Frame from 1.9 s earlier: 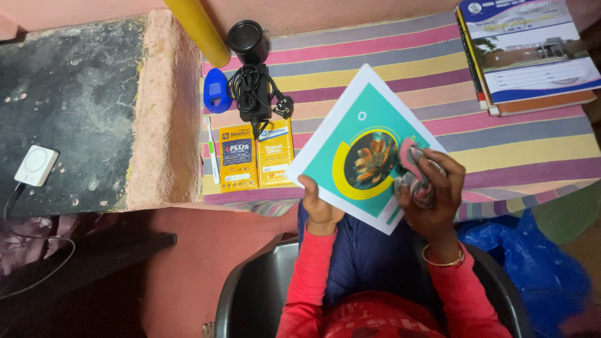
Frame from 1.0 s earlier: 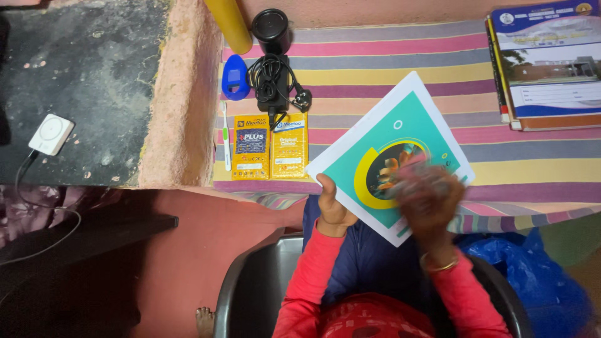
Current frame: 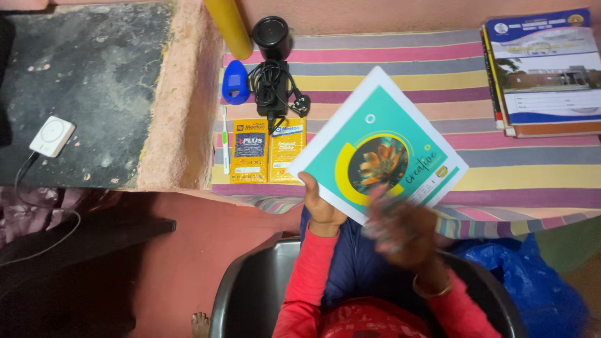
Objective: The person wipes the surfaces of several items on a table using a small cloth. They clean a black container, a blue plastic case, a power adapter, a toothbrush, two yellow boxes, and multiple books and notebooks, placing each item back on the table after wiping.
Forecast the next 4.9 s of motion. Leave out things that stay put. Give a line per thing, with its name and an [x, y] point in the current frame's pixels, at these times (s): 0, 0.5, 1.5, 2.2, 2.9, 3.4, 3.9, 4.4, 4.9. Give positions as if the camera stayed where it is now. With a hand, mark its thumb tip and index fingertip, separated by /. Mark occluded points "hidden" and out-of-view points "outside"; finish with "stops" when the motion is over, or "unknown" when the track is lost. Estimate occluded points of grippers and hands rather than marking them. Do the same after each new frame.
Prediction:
teal flower-cover notebook: [377, 155] [374, 160] [400, 172] [367, 152] [403, 119] [351, 64] [330, 64] [329, 66] [335, 64]
small pink and grey cloth: [387, 218] [389, 199] [410, 195] [368, 216] [449, 172] [392, 91] [369, 84] [368, 78] [370, 79]
left hand: [301, 174]/[333, 147] [321, 169]/[358, 149] [350, 189]/[357, 159] [294, 177]/[318, 154] [334, 116]/[358, 114] [341, 152]/[341, 147] [344, 155]/[346, 150] stops
right hand: [391, 230]/[399, 218] [371, 232]/[381, 206] [406, 196]/[426, 185] [354, 235]/[356, 225] [433, 151]/[443, 122] [377, 79]/[380, 60] [355, 76]/[356, 61] [353, 79]/[366, 66] [358, 78]/[370, 64]

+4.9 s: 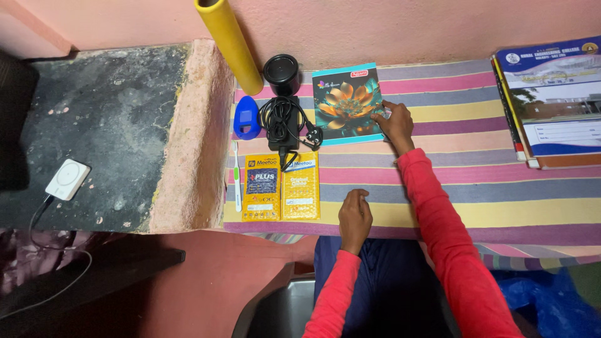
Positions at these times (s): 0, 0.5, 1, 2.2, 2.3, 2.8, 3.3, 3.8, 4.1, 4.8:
small pink and grey cloth: [384, 117] [447, 166] [460, 194] [462, 192] [460, 192] [530, 197] [476, 184] [434, 254] [501, 174] [491, 180]
blue and white college journal book: [554, 99] [554, 99] [554, 99] [522, 94] [517, 94] [412, 116] [402, 173] [402, 164] [420, 215] [397, 203]
left hand: [361, 198]/[365, 193] [357, 195]/[362, 191] [382, 168]/[388, 167] [505, 89]/[510, 84] [496, 87]/[499, 83] [360, 162]/[374, 142] [346, 220]/[370, 197] [323, 218]/[353, 197] [369, 252]/[401, 226] [338, 244]/[368, 216]
right hand: [372, 117]/[384, 103] [447, 155]/[456, 147] [466, 185]/[468, 180] [464, 180]/[464, 178] [463, 182]/[463, 179] [549, 194]/[557, 185] [449, 196]/[469, 160] [405, 261]/[418, 240] [474, 206]/[529, 163] [476, 189]/[490, 154]

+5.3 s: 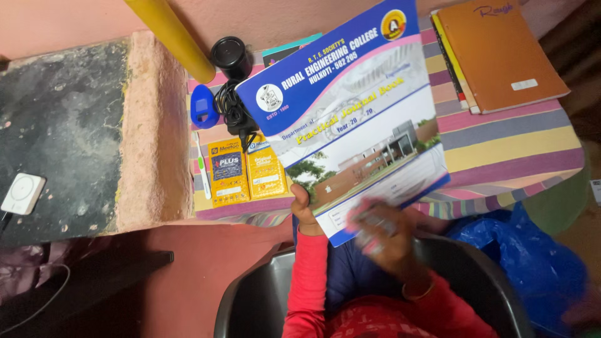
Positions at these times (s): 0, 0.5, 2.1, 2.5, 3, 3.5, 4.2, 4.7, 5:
small pink and grey cloth: [371, 223] [418, 164] [344, 196] [434, 85] [434, 92] [440, 165] [436, 189] [410, 200] [351, 154]
blue and white college journal book: [349, 122] [338, 131] [370, 146] [371, 159] [361, 156] [336, 128] [399, 105] [342, 142] [377, 164]
left hand: [292, 189]/[323, 163] [291, 196]/[314, 167] [308, 211]/[331, 178] [320, 214]/[338, 181] [304, 211]/[328, 178] [285, 196]/[302, 166] [344, 164]/[324, 113] [301, 162]/[330, 144] [312, 181]/[347, 159]
right hand: [353, 228]/[360, 209] [399, 176]/[403, 154] [349, 203]/[344, 181] [440, 90]/[445, 59] [429, 101]/[431, 87] [425, 169]/[441, 154] [422, 184]/[416, 159] [402, 197]/[398, 180] [332, 172]/[336, 147]

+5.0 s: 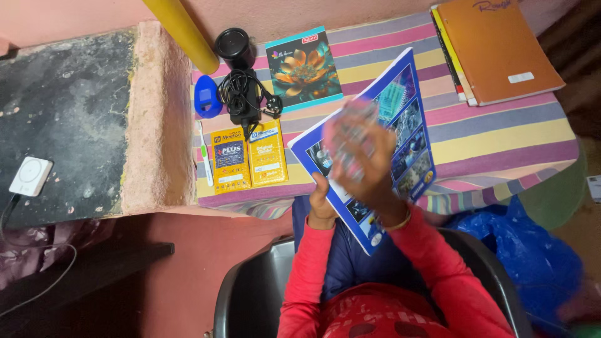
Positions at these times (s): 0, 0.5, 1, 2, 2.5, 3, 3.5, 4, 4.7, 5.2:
small pink and grey cloth: [349, 141] [379, 112] [398, 124] [417, 156] [397, 193] [359, 215] [323, 209] [368, 203] [400, 114] [368, 106]
blue and white college journal book: [376, 155] [362, 171] [362, 169] [339, 154] [328, 148] [320, 145] [316, 139] [322, 118] [345, 71] [317, 75]
left hand: [311, 171]/[346, 150] [316, 189]/[343, 163] [303, 196]/[327, 164] [259, 195]/[282, 157] [247, 195]/[269, 154] [238, 192]/[258, 151] [245, 191]/[265, 154] [303, 147]/[336, 123] [280, 110]/[278, 92] [278, 111]/[278, 98]
right hand: [331, 158]/[335, 134] [367, 133]/[363, 105] [383, 141]/[393, 116] [411, 155]/[409, 139] [387, 179]/[402, 164] [348, 232]/[349, 227] [327, 234]/[317, 223] [348, 219]/[357, 180] [386, 94]/[386, 69] [354, 86]/[352, 71]

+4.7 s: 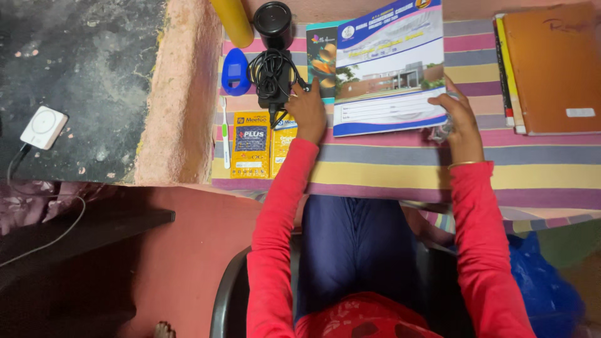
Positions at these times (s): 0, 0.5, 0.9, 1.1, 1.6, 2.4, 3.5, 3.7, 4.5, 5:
small pink and grey cloth: [442, 127] [407, 109] [401, 106] [399, 103] [465, 162] [472, 173] [472, 178] [531, 175] [465, 159] [444, 201]
blue and white college journal book: [390, 68] [354, 53] [350, 51] [353, 53] [416, 45] [364, 74] stops
orange Rough notebook: [556, 70] [556, 70] [556, 70] [556, 70] [556, 70] [545, 79] [499, 52] [438, 94] [394, 157] [390, 144]
left hand: [312, 97]/[313, 78] [308, 98]/[311, 84] [310, 101]/[313, 76] [306, 102]/[312, 81] [387, 101]/[389, 86] [515, 86]/[495, 69] [442, 65]/[461, 59] [376, 113]/[404, 100] [356, 193]/[372, 170] [340, 186]/[366, 167]
right hand: [432, 102]/[438, 74] [397, 86]/[397, 68] [384, 90]/[388, 75] [380, 96]/[391, 81] [472, 144]/[478, 137] [477, 160]/[479, 155] [474, 164]/[479, 159] [555, 165]/[564, 163] [439, 168]/[477, 133] [427, 203]/[444, 183]

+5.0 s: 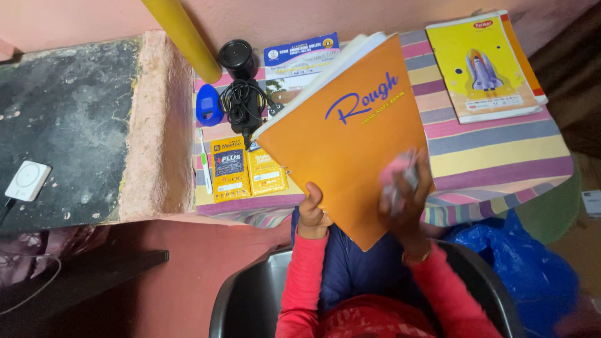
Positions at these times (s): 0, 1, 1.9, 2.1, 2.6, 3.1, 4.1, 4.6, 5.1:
small pink and grey cloth: [400, 180] [331, 191] [333, 174] [376, 102] [373, 182] [364, 224] [436, 217] [404, 229] [367, 155]
orange Rough notebook: [349, 141] [342, 133] [375, 149] [361, 163] [349, 136] [339, 132] [397, 138] [369, 145] [386, 158]
left hand: [311, 187]/[333, 166] [300, 182]/[315, 162] [330, 191]/[339, 170] [322, 195]/[333, 170] [289, 168]/[311, 147] [279, 167]/[297, 144] [336, 127]/[348, 83] [335, 135]/[342, 120] [339, 181]/[343, 186]
right hand: [387, 186]/[395, 164] [326, 211]/[315, 190] [320, 187]/[316, 170] [361, 125]/[359, 105] [377, 193]/[371, 177] [400, 205]/[407, 198] [418, 208]/[424, 195] [388, 245]/[387, 217] [360, 160]/[355, 146]

